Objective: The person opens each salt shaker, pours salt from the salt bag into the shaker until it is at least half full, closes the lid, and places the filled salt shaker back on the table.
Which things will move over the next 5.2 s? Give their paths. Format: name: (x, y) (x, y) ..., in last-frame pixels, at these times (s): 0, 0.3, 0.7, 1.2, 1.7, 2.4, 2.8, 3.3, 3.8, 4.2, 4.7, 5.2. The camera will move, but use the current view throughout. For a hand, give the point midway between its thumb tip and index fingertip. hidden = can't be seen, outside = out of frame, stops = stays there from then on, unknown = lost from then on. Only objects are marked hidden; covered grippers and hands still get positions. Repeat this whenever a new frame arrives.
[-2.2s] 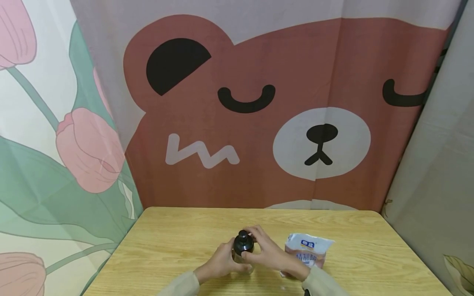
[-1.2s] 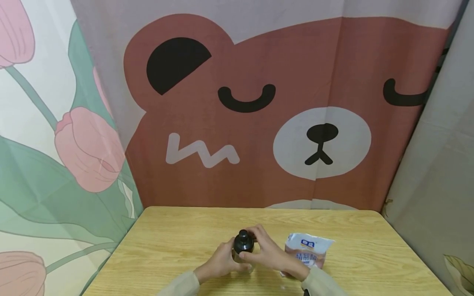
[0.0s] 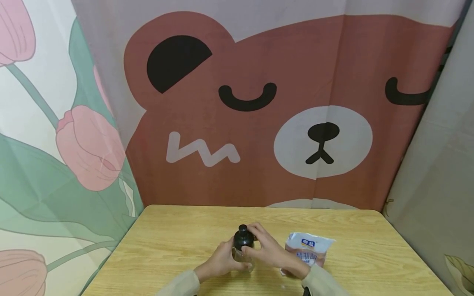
black shaker lid: (243, 238) (244, 238) (245, 236) (245, 236) (246, 237) (246, 236) (249, 237) (251, 239) (253, 241) (256, 245) (258, 250) (260, 255)
right hand: (243, 238) (243, 238) (244, 235) (243, 236) (244, 236) (245, 235) (248, 236) (251, 238) (254, 240) (256, 243) (258, 249) (260, 256)

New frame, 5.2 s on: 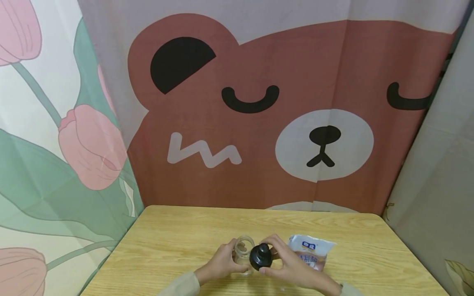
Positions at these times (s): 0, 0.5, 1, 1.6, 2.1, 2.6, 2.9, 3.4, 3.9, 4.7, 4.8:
black shaker lid: (261, 257) (264, 264) (265, 268) (266, 276) (269, 284) (270, 289) stops
right hand: (261, 257) (265, 264) (265, 268) (267, 276) (270, 286) (273, 290) stops

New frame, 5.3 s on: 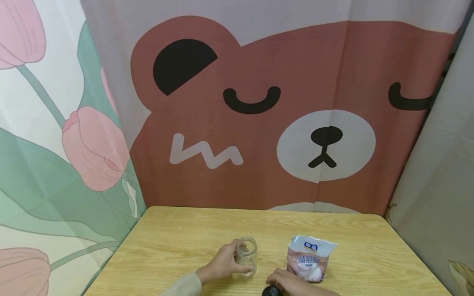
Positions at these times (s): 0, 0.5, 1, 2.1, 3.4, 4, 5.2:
right hand: (272, 290) (273, 284) (279, 285) (281, 271) (295, 252) (308, 235) (328, 237)

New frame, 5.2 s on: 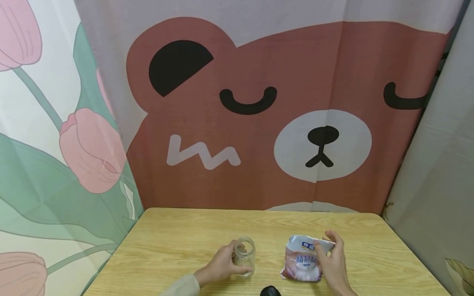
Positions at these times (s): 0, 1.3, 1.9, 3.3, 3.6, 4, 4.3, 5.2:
right hand: (325, 236) (323, 242) (320, 241) (311, 263) unknown

